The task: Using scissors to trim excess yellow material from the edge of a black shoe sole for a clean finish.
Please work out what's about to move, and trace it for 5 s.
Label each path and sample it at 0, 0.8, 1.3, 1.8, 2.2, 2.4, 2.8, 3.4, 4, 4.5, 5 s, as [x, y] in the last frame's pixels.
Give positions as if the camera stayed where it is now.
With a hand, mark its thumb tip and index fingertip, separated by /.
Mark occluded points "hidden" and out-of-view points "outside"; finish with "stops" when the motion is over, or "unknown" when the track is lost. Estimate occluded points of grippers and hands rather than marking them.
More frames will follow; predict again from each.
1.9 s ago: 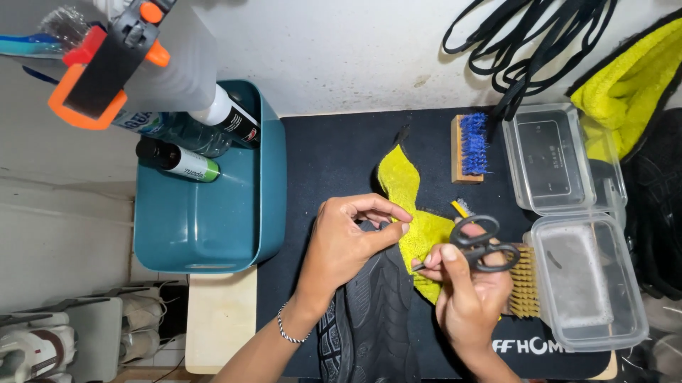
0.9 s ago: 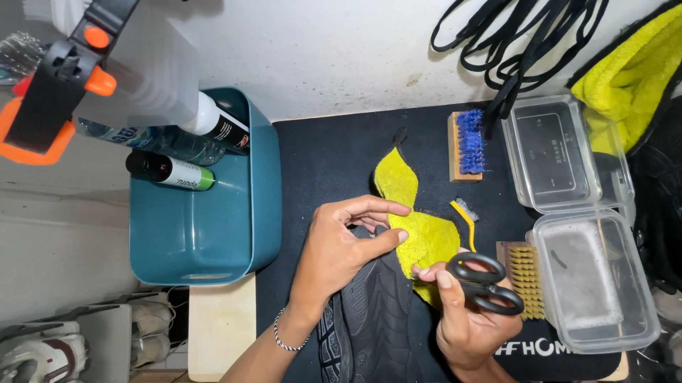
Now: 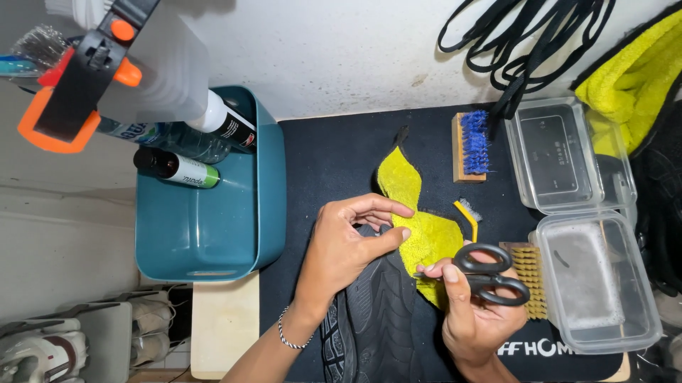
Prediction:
black-handled scissors: [476, 276] [472, 251] [450, 295] [495, 254] [479, 264] [496, 275] [480, 272] [485, 275] [476, 269] [494, 276] [480, 271]
left hand: [407, 231]/[412, 214] [408, 230]/[412, 215] [407, 229]/[411, 216] [410, 222]/[409, 211] [410, 233]/[414, 226] [407, 235]/[411, 226] [402, 241]/[411, 234] [406, 244]/[412, 242] [407, 246]/[413, 244] [401, 245]/[413, 241] [401, 246]/[413, 243]
right hand: [447, 266]/[463, 258] [451, 249]/[465, 228] [425, 275]/[441, 270] [476, 250]/[495, 231] [459, 264]/[474, 242] [470, 268]/[488, 254] [454, 269]/[467, 253] [457, 269]/[470, 254] [453, 269]/[467, 247] [467, 270]/[484, 255] [455, 269]/[470, 250]

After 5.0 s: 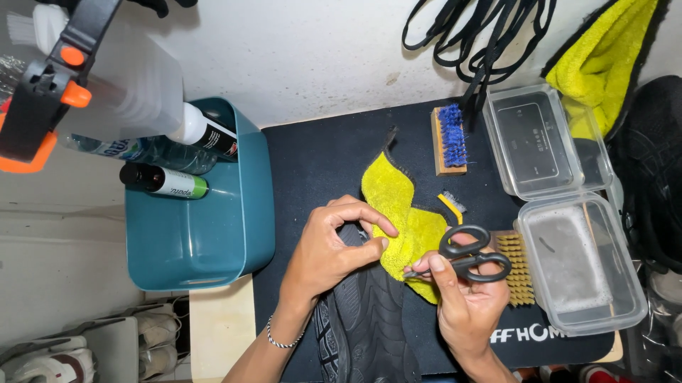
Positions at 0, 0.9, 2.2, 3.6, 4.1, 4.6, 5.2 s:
black-handled scissors: [461, 261] [455, 248] [462, 277] [441, 236] [431, 224] stops
yellow microfiber cloth: [403, 226] [402, 226] [404, 225] [396, 246] [409, 269] [409, 269] [403, 236]
black sneaker: [365, 326] [365, 330] [356, 331] [353, 348] [355, 354] [351, 352] [351, 345]
left hand: [381, 242]/[392, 238] [383, 238]/[395, 230] [383, 249]/[396, 243] [370, 233]/[390, 232] [372, 227]/[392, 228] [372, 226]/[391, 225] [376, 231]/[380, 229]
right hand: [438, 261]/[451, 241] [436, 250]/[447, 225] [439, 273]/[455, 252] [427, 241]/[436, 207] [433, 262]/[471, 219] outside [400, 252]/[410, 238]

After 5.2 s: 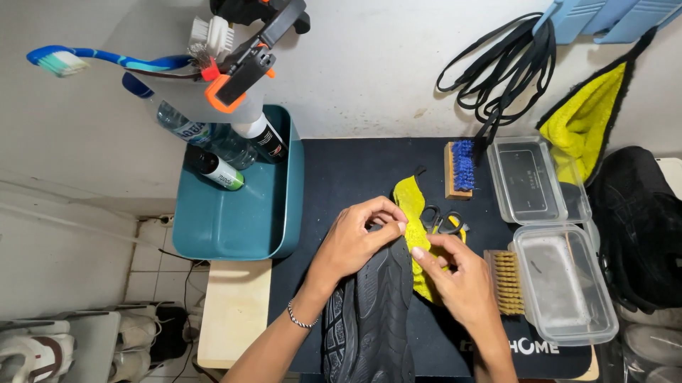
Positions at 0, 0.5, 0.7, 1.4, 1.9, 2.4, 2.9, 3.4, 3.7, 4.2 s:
black-handled scissors: [438, 227] [439, 220] [448, 213] [445, 213] [445, 226] [446, 244] [455, 269] [455, 284] [456, 309] [469, 317]
yellow microfiber cloth: [419, 239] [417, 233] [411, 222] [397, 209] [398, 208] [403, 210] [414, 214] [418, 221] [419, 225] [420, 229]
black sneaker: [372, 321] [374, 312] [379, 308] [380, 298] [375, 302] stops
left hand: [404, 225]/[405, 226] [407, 226]/[406, 219] [406, 220]/[405, 218] [392, 214]/[391, 210] [393, 217]/[397, 214] [400, 219]/[397, 213] [406, 218]/[401, 212] [401, 216]/[398, 216] stops
right hand: [416, 252]/[422, 245] [431, 243]/[423, 231] [434, 234]/[489, 190] [419, 215]/[424, 212] [413, 229]/[436, 223] [413, 249]/[431, 237] [422, 267]/[429, 257] [424, 269]/[439, 267] [429, 284]/[436, 292] [441, 285]/[441, 293]

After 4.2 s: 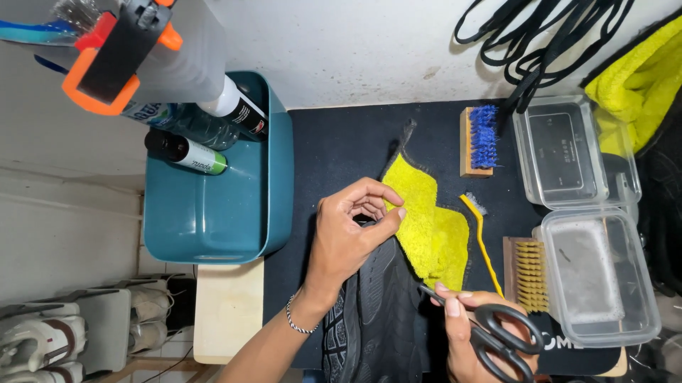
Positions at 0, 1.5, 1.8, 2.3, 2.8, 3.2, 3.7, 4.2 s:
black-handled scissors: [486, 331] [480, 279] [503, 287] [491, 276] [502, 351] [498, 282] [478, 293] [470, 307]
yellow microfiber cloth: [428, 228] [425, 213] [436, 225] [436, 229] [439, 245] [433, 250] [431, 240] [433, 245]
black sneaker: [376, 320] [379, 322] [380, 327] [381, 337] [372, 333] [368, 335] [368, 329] [368, 327]
left hand: [400, 210]/[400, 208] [402, 219]/[401, 211] [406, 228]/[407, 222] [409, 237]/[409, 230] [411, 237]/[420, 235] [407, 241]/[418, 238] [409, 242]/[419, 239] [410, 238]/[417, 232]
right hand: [452, 292]/[452, 299] [456, 266]/[453, 261] [489, 272]/[474, 267] [465, 266]/[450, 250] [475, 339]/[434, 318] [464, 264]/[456, 255] [436, 271]/[434, 268] [435, 275]/[433, 276]

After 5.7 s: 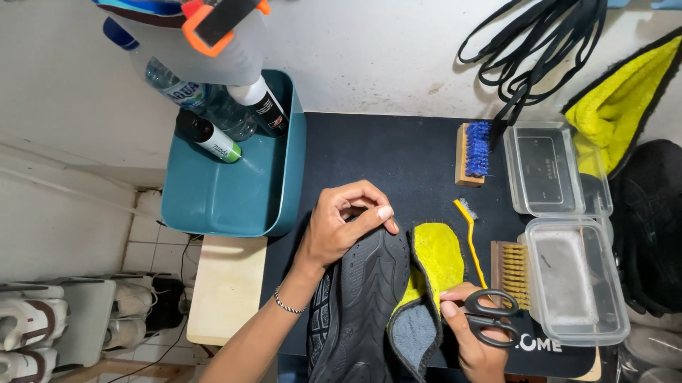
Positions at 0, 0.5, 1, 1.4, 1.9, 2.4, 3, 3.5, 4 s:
black-handled scissors: [480, 314] [467, 323] [484, 324] [503, 332] [525, 337] [516, 291] [458, 258] [467, 260] [458, 293]
yellow microfiber cloth: [428, 293] [429, 293] [436, 290] [435, 299] [449, 301] [446, 276] [419, 248] [423, 243] [420, 249]
black sneaker: [360, 316] [355, 310] [344, 332] [349, 316] [363, 240] [361, 231] [358, 233] [366, 228] [367, 227]
left hand: [391, 211]/[390, 217] [384, 203]/[396, 215] [354, 299]/[349, 223] [347, 255]/[353, 199] [366, 172]/[374, 131] [365, 167]/[372, 129] [381, 201]/[386, 187] [394, 255]/[399, 201] [393, 255]/[400, 196]
right hand: [447, 301]/[443, 298] [437, 311]/[453, 273] [442, 312]/[452, 298] [486, 308]/[466, 302] [506, 327]/[490, 313] [486, 275]/[483, 274] [431, 245]/[435, 242] [439, 247]/[450, 242] [434, 271]/[440, 267]

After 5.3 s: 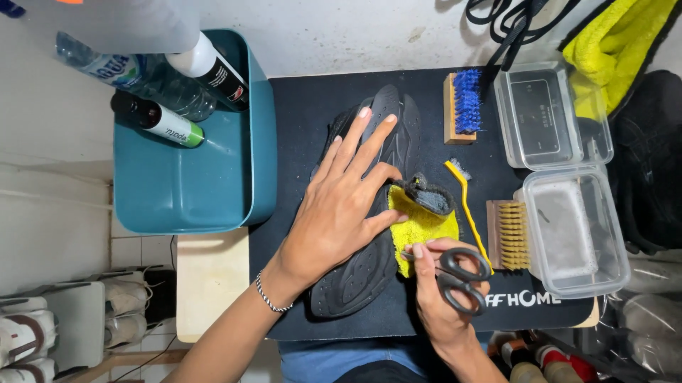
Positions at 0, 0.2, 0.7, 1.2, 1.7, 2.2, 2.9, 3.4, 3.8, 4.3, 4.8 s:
black-handled scissors: [450, 273] [451, 265] [463, 255] [452, 278] [439, 280] [453, 273] [438, 285] [471, 262] [464, 265] [455, 275] [466, 269]
yellow microfiber cloth: [424, 222] [424, 225] [421, 215] [420, 217] [420, 220] [421, 219] [421, 222] [428, 214] [427, 215] [424, 213] [429, 208]
black sneaker: [365, 204] [366, 208] [359, 205] [359, 198] [363, 200] [361, 208] [362, 205] [354, 214] [357, 213] [360, 201] [371, 185]
left hand: [402, 212]/[393, 188] [411, 212]/[395, 191] [385, 203]/[381, 188] [380, 192]/[384, 186] [385, 191]/[398, 187] [381, 194]/[392, 188] [380, 192]/[399, 186] [370, 196]/[379, 178] [360, 215]/[374, 183] [337, 240]/[342, 218] [367, 240]/[359, 230]
right hand: [417, 247]/[426, 247] [417, 241]/[417, 246] [436, 236]/[436, 238] [421, 252]/[427, 255] [408, 254]/[412, 260] [427, 253]/[424, 255] [405, 258]/[407, 262] [446, 242]/[443, 247] [441, 248]/[432, 243] [425, 260]/[417, 255] [436, 254]/[426, 255]

